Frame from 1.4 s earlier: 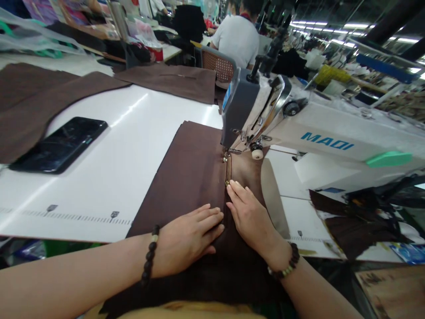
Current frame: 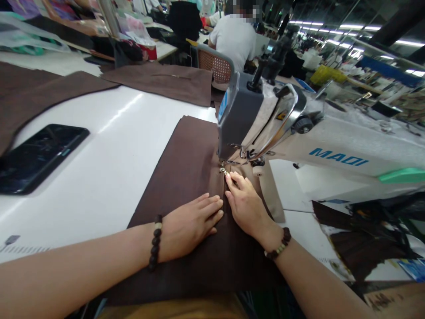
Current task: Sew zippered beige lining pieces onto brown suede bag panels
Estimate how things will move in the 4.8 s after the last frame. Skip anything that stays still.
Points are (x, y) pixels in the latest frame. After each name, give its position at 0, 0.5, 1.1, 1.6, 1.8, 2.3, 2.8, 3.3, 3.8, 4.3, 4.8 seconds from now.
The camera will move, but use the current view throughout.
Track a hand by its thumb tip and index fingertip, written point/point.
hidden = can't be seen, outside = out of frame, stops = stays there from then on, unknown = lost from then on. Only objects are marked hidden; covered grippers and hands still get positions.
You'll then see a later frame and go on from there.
brown suede panel with zipper and beige lining: (212, 213) (211, 197) (212, 190) (211, 191) (211, 190) (211, 190) (211, 190) (211, 191) (212, 189) (212, 186) (211, 172)
left hand: (217, 228)/(224, 215) (217, 212)/(223, 203) (219, 215)/(225, 201) (221, 220)/(228, 199) (222, 220)/(228, 199) (222, 219)/(228, 199) (222, 218)/(227, 197) (222, 219)/(226, 198) (222, 217)/(225, 194) (221, 212)/(224, 190) (221, 200)/(225, 182)
right hand: (228, 191)/(225, 176) (228, 179)/(224, 168) (229, 178)/(225, 170) (229, 179)/(224, 170) (229, 178)/(224, 170) (229, 179)/(225, 168) (229, 179)/(223, 168) (230, 179)/(224, 168) (230, 177)/(224, 169) stops

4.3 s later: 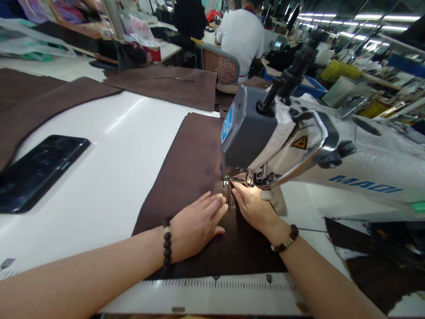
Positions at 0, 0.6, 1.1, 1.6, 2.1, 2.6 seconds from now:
brown suede panel with zipper and beige lining: (215, 200) (215, 184) (215, 176) stops
left hand: (225, 231)/(229, 206) (225, 217)/(230, 197) (225, 210)/(228, 191) stops

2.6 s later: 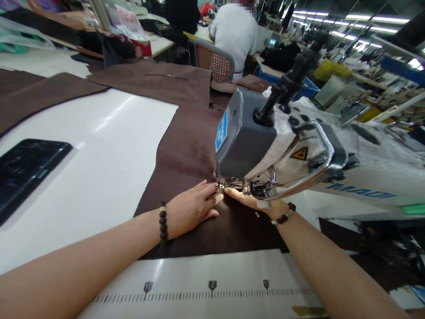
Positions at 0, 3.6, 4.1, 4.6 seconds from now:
brown suede panel with zipper and beige lining: (210, 177) (256, 205) (257, 198) (262, 204)
left hand: (218, 213)/(225, 196) (222, 213)/(223, 210) (214, 186)/(220, 191) (221, 190)/(225, 183)

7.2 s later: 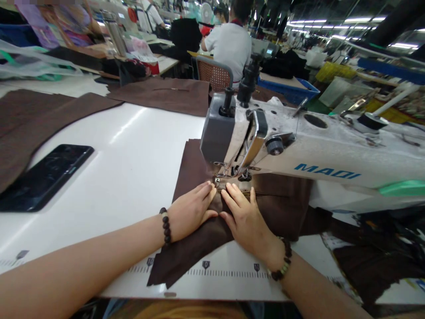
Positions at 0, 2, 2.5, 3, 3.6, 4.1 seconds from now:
left hand: (216, 214)/(217, 190) (220, 205)/(220, 185) stops

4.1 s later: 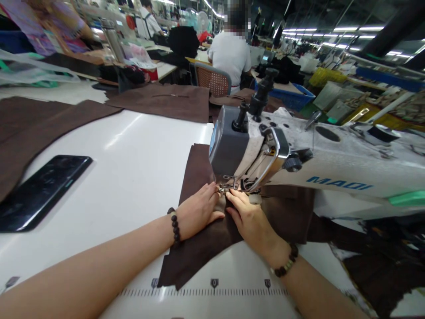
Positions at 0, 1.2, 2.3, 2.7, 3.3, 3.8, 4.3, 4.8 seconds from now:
brown suede panel with zipper and beige lining: (239, 206) (239, 202) (236, 247) (234, 244) (230, 245) (230, 244) (232, 244) (232, 241)
left hand: (225, 216)/(221, 197) (225, 208)/(223, 189) (219, 227)/(223, 205) (218, 228)/(223, 206) (216, 226)/(221, 207) (217, 225)/(223, 206) (219, 224)/(223, 205) (218, 220)/(223, 203)
right hand: (231, 207)/(223, 195) (229, 202)/(225, 191) (233, 216)/(224, 199) (233, 216)/(224, 199) (227, 213)/(225, 195) (228, 211)/(226, 194) (229, 211)/(226, 193) (228, 208)/(226, 191)

